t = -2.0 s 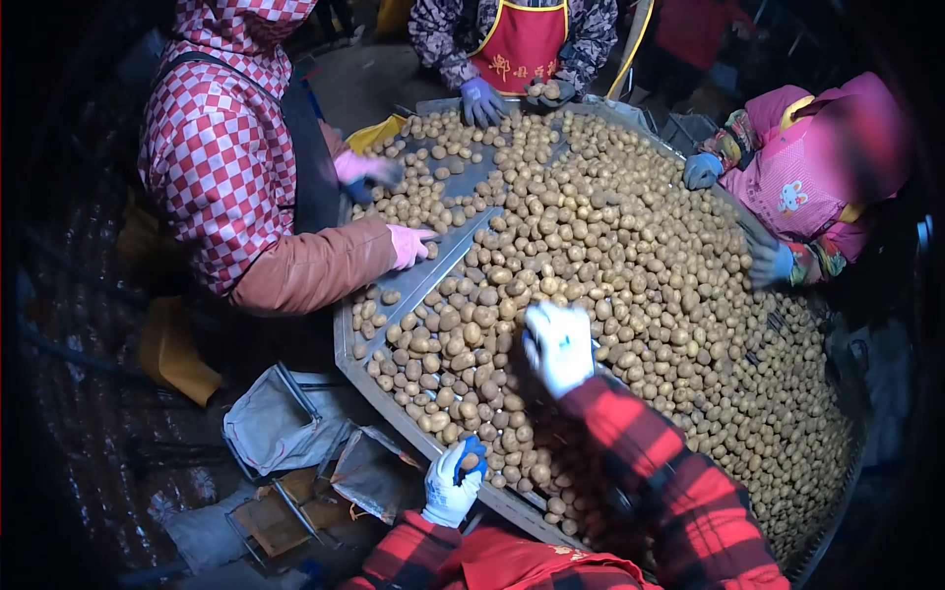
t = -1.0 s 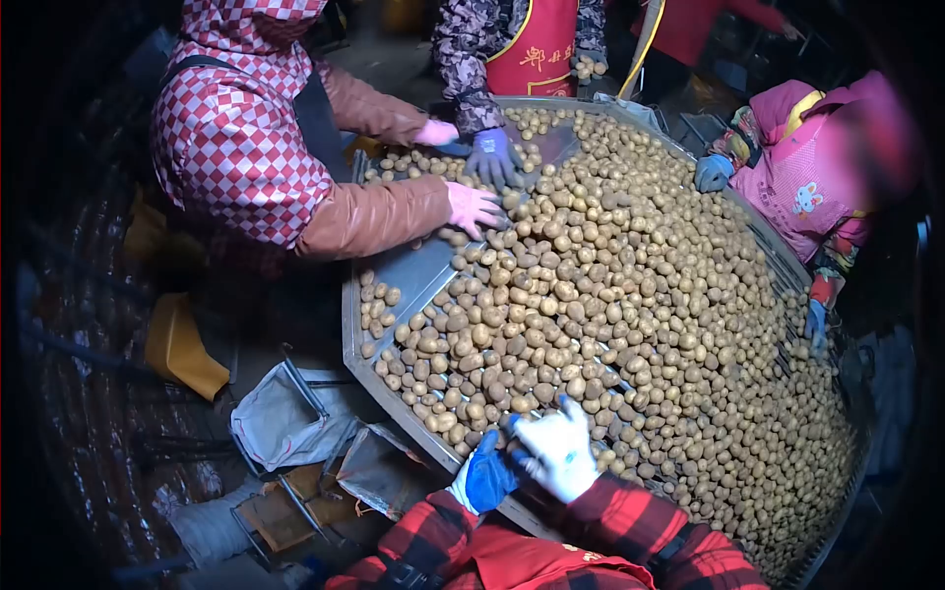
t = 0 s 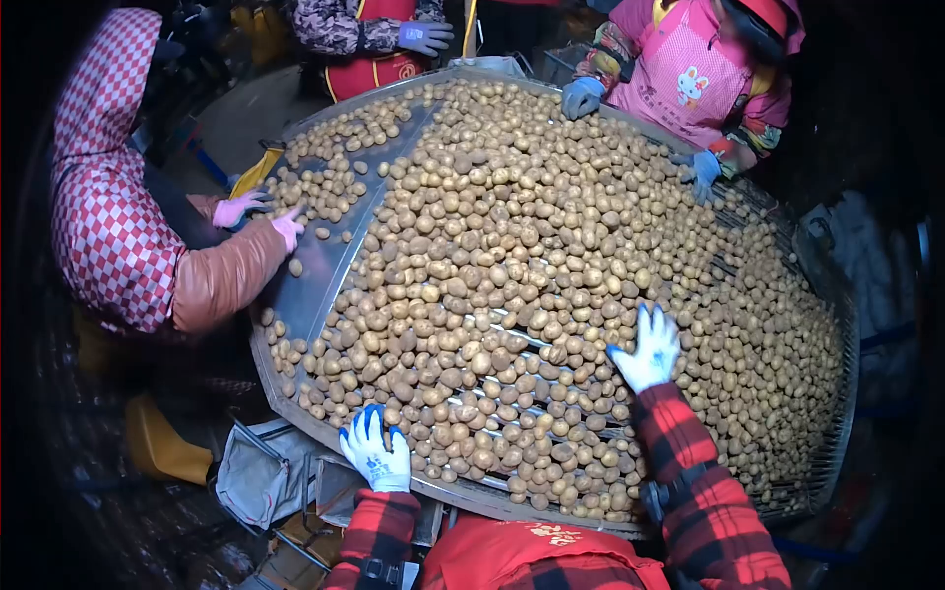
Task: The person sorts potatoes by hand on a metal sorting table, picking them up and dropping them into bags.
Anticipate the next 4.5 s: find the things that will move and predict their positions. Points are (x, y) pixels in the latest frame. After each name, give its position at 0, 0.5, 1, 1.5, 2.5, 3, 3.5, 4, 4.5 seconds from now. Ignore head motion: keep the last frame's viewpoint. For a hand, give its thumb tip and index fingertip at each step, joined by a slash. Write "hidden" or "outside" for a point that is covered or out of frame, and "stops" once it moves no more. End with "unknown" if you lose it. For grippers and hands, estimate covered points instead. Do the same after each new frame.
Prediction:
left hand: (392, 433)/(376, 409) (393, 434)/(379, 411) (404, 489)/(414, 475) (406, 494)/(421, 468) (467, 490)/(468, 469) (396, 502)/(381, 487) (572, 488)/(582, 457) (510, 360)/(505, 322) (451, 350)/(448, 311)
right hand: (608, 353)/(643, 305) (508, 369)/(495, 346) (463, 485)/(452, 461) (417, 495)/(406, 477) (524, 403)/(520, 393) (515, 483)/(502, 453) (635, 444)/(675, 409) (544, 364)/(566, 311) (610, 241)/(643, 216)

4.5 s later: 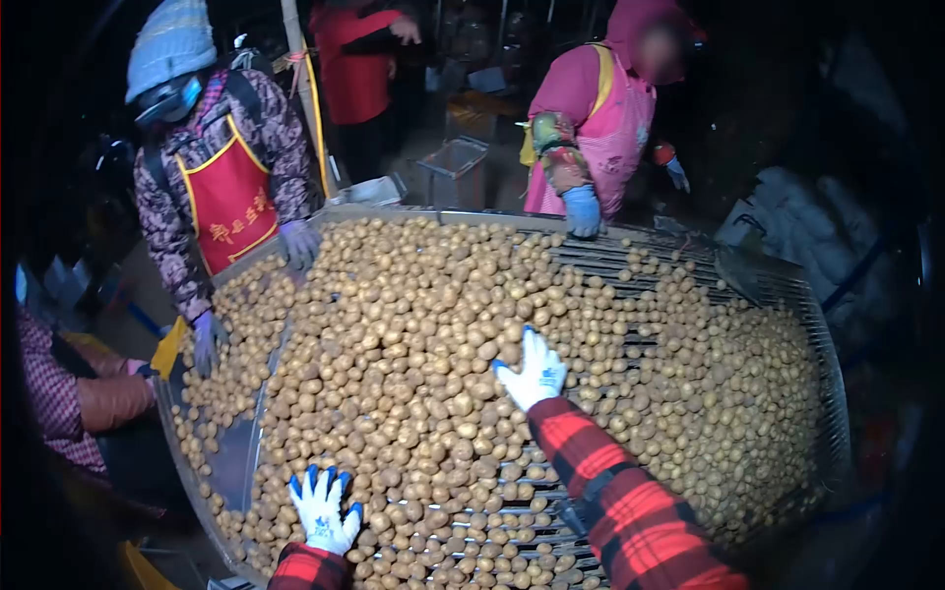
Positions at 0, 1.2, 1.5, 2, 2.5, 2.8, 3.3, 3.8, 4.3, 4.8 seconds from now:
left hand: (359, 512)/(344, 479) (356, 498)/(340, 472) (475, 508)/(474, 481) (529, 494)/(532, 471) (434, 478)/(418, 451) (387, 516)/(364, 488) outside/(367, 575) outside/(368, 578) (350, 534)/(333, 510) (371, 558)/(362, 538)
right hand: (494, 371)/(527, 331) (728, 406)/(746, 387) (691, 399)/(702, 383) (574, 429)/(593, 399) (449, 462)/(467, 411) (411, 522)/(403, 473) (478, 576)/(465, 547) outside/(492, 586) (373, 550)/(353, 525) outside/(400, 574)

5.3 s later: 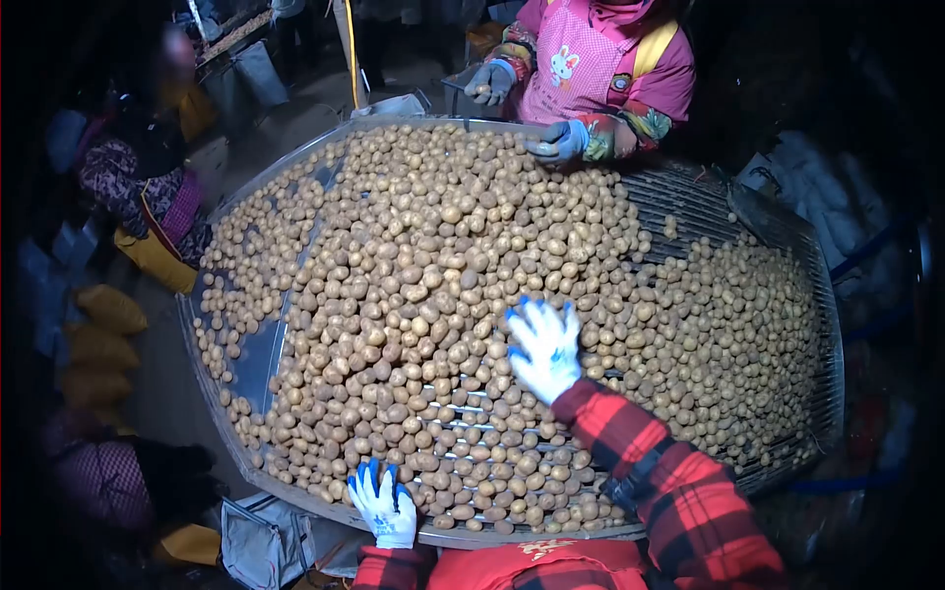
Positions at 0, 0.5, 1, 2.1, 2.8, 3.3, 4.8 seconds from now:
left hand: (401, 491)/(394, 470) (405, 490)/(396, 468) (405, 490)/(396, 467) (401, 487)/(394, 466) (403, 487)/(395, 465) (402, 487)/(394, 468) (329, 513)/(306, 501)
right hand: (515, 354)/(515, 318) (511, 318)/(521, 278) (453, 381)/(436, 346) (632, 330)/(653, 299) (523, 455)/(520, 421) (511, 385)/(509, 380) (479, 382)/(463, 356)

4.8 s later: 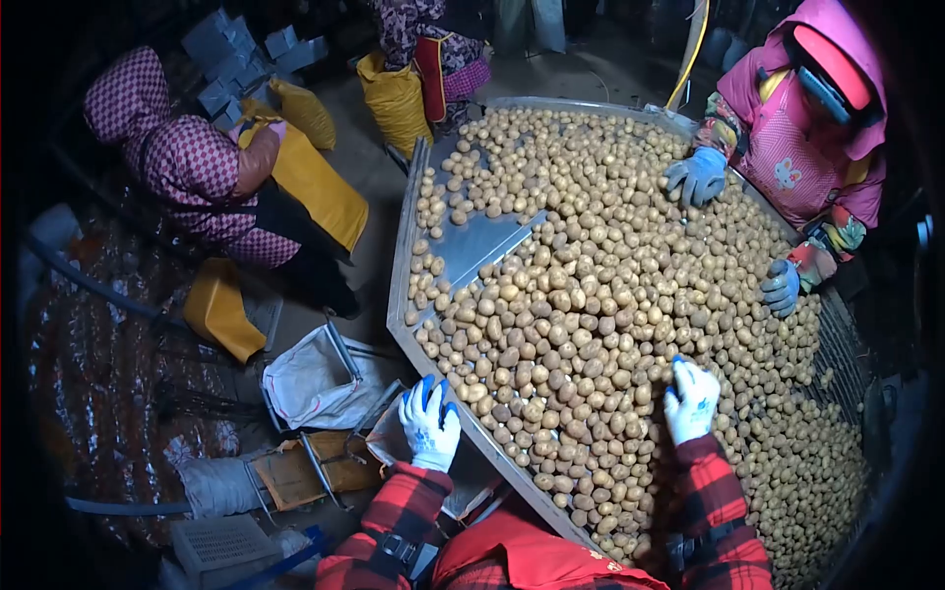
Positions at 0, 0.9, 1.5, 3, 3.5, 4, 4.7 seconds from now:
left hand: (450, 409)/(442, 384) (464, 362)/(452, 340) (461, 361)/(450, 343) (664, 474)/(682, 460) (592, 389)/(614, 370) (572, 466)/(597, 452) (619, 482)/(631, 482)
right hand: (668, 390)/(676, 361) (637, 248)/(646, 213) (670, 284)/(676, 260) (684, 437)/(716, 415) (602, 447)/(624, 409) (669, 509)/(686, 487) (658, 512)/(663, 498)

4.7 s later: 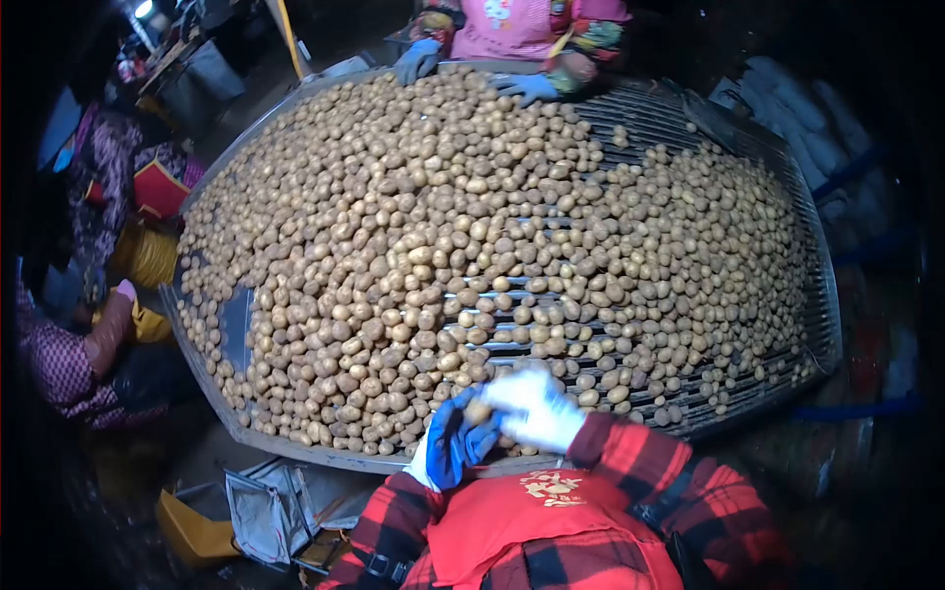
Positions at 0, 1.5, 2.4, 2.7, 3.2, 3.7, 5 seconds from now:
blemished tan potato: (477, 412) (470, 472) (465, 461) (463, 456) (460, 445) (451, 459) hidden
small yellow potato: hidden (483, 452) (460, 436) (457, 431) (455, 421) (442, 434) hidden
left hand: (451, 408)/(471, 394) (472, 433)/(498, 432) (441, 416)/(464, 417) (444, 410)/(468, 416) (436, 399)/(468, 403) (425, 417)/(466, 410) (250, 493)/(246, 490)
right hand: (509, 403)/(496, 391) (539, 404)/(524, 385) (543, 449)/(562, 408) (623, 398)/(638, 374) (629, 296)/(624, 282) (600, 298)/(591, 277) (461, 470)/(436, 452)

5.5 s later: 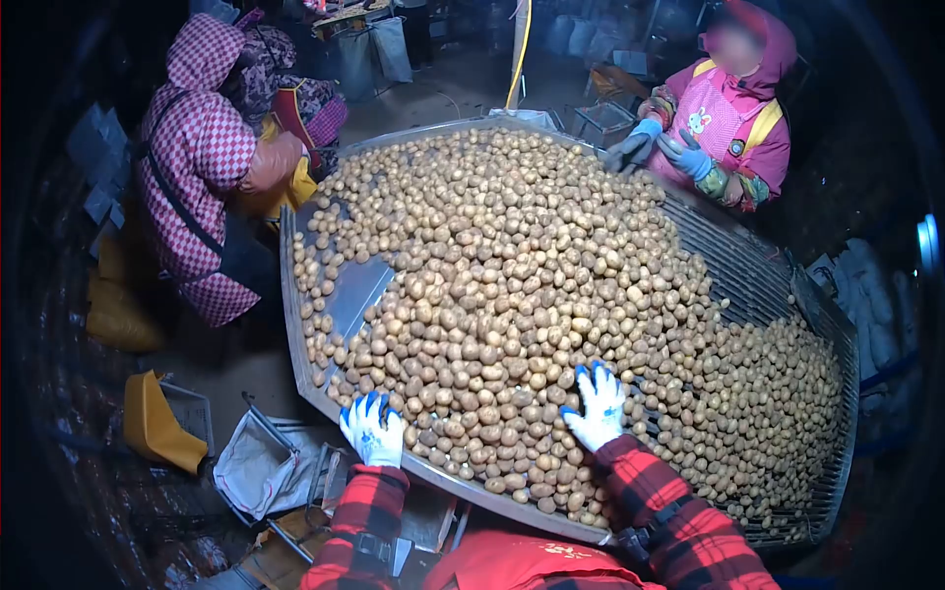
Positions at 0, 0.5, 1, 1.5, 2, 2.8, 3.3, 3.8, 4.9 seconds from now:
left hand: (388, 412)/(384, 401) (388, 418)/(384, 404) (389, 418)/(383, 404) (383, 419)/(382, 405) (383, 418)/(382, 405) (447, 437)/(435, 404) (432, 484)/(426, 469) (387, 502)/(389, 492) (407, 422)/(404, 415)
right hand: (562, 414)/(580, 368) (526, 289)/(535, 257) (587, 233)/(589, 207) (677, 274)/(687, 264) (541, 261)/(533, 257) (539, 432)/(532, 422) (534, 377)/(535, 365) (525, 392)/(525, 385) (665, 292)/(684, 270)

